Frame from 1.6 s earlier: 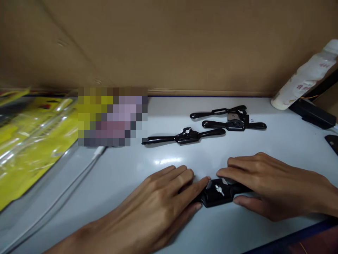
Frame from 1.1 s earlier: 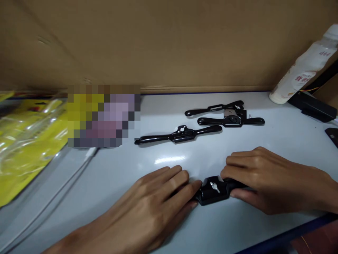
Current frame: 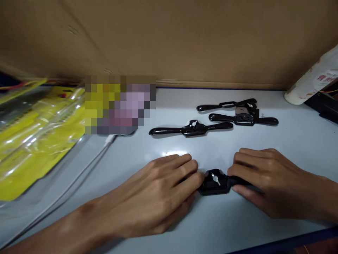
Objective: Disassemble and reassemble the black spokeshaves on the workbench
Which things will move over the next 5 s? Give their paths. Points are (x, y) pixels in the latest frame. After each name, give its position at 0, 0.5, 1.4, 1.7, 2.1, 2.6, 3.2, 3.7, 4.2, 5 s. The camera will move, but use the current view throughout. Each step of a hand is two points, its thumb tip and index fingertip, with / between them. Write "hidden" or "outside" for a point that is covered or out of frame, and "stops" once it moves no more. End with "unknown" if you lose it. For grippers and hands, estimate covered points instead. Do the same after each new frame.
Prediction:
left hand: (194, 184)/(198, 187) (194, 183)/(204, 181) (194, 183)/(201, 184) (195, 184)/(200, 184) (194, 183)/(200, 184) (194, 184)/(199, 185) (194, 184)/(201, 183) (195, 184)/(201, 185) (194, 184)/(202, 183) (193, 185)/(200, 185)
right hand: (236, 182)/(234, 184) (238, 182)/(230, 183) (236, 181)/(230, 182) (238, 182)/(230, 182) (248, 178)/(208, 171) (240, 179)/(216, 172) (237, 181)/(231, 183) (248, 181)/(210, 175) (247, 181)/(226, 184) (244, 182)/(213, 179)

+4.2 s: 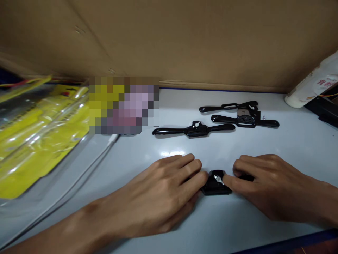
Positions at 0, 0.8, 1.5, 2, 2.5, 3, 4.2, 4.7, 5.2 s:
right hand: (249, 182)/(228, 185) (246, 183)/(215, 180) (241, 183)/(223, 177) (243, 181)/(224, 177) (248, 181)/(230, 185) (237, 183)/(234, 186) (240, 180)/(235, 185) (237, 183)/(236, 186) (237, 183)/(237, 186)

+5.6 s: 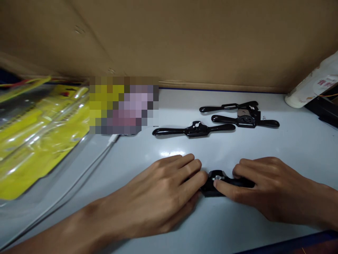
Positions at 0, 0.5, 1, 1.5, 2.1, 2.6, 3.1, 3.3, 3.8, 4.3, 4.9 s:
right hand: (249, 181)/(217, 183) (238, 183)/(230, 183) (245, 182)/(218, 176) (244, 179)/(220, 176) (240, 179)/(234, 185) (238, 181)/(236, 187) (238, 182)/(226, 178) (238, 181)/(220, 174) (245, 179)/(215, 169) (244, 179)/(226, 179) (247, 180)/(230, 186)

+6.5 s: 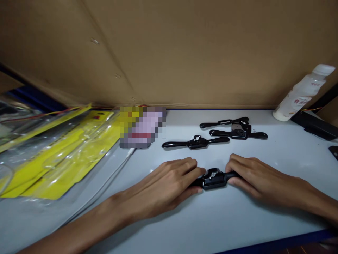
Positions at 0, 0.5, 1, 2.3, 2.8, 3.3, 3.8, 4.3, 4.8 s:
black spokeshave with wing screw: (214, 179) (214, 176) (213, 176) (201, 156) (190, 147) (191, 145) (192, 142) stops
black spokeshave with wing screw: (198, 143) (198, 143) (198, 143) (189, 147) (178, 143) (182, 138) (186, 131) stops
black spokeshave body: (238, 134) (238, 134) (238, 134) (238, 135) (247, 148) (227, 168) (219, 175) (220, 175) (222, 176)
grey slotted steel blade: (236, 127) (236, 127) (236, 127) (236, 127) (236, 127) (236, 127) (236, 127) (233, 141) (232, 153)
left hand: (202, 185)/(204, 178) (201, 180)/(209, 170) (198, 178)/(207, 170) (173, 164)/(201, 154) (165, 160)/(186, 148) unknown
right hand: (229, 180)/(229, 181) (228, 177)/(231, 180) (249, 133)/(247, 138) (249, 135)/(243, 128) (263, 147)/(257, 149) (243, 167)/(240, 169) (240, 145)/(234, 145) (241, 146)/(230, 145) (235, 158)/(237, 151)

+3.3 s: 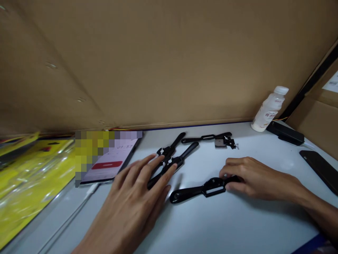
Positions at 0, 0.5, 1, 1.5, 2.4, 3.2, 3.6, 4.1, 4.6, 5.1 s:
black spokeshave with wing screw: (161, 161) (165, 153) stops
black spokeshave body: (214, 187) (205, 198) (205, 198) (206, 200) (207, 210) stops
grey slotted steel blade: (220, 143) (220, 143) (216, 157) (217, 170) (205, 200) (207, 202) stops
black cap iron plate: (231, 144) (231, 144) (231, 144) (231, 144) (231, 144) (231, 144) (228, 146) (221, 167) (226, 170) (227, 177)
black cap iron plate with screw: (227, 139) (227, 139) (227, 139) (227, 139) (227, 139) (227, 139) (224, 141) (208, 173) stops
right hand: (229, 184)/(226, 187) (224, 161)/(217, 161) (224, 162)/(214, 161) (220, 175)/(222, 166) (211, 196)/(211, 196) (222, 163)/(221, 166) (230, 150)/(221, 145) (220, 169)/(210, 158) (225, 175)/(222, 168) (228, 179)/(225, 177)

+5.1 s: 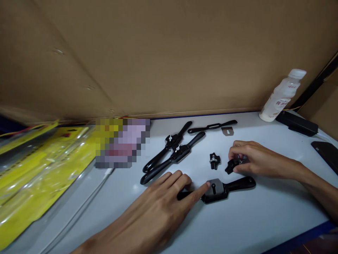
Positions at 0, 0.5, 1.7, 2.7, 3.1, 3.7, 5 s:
black cap iron plate: (233, 165) (210, 190) (213, 190) (213, 189) (213, 190) (210, 189) (210, 193)
silver wing screw: (242, 135) (242, 135) (240, 163) (217, 180) (213, 183) (210, 182) (207, 186)
left hand: (179, 198)/(209, 184) (189, 198)/(203, 188) (186, 198)/(202, 186) (181, 202)/(211, 184) (182, 204)/(211, 184) (186, 198)/(209, 187) (183, 198)/(209, 187)
right hand: (234, 167)/(231, 165) (214, 183)/(215, 191) (246, 163)/(242, 169) (216, 178)/(216, 182) (213, 177)/(211, 185) (213, 179)/(209, 186) (205, 184)/(209, 190)

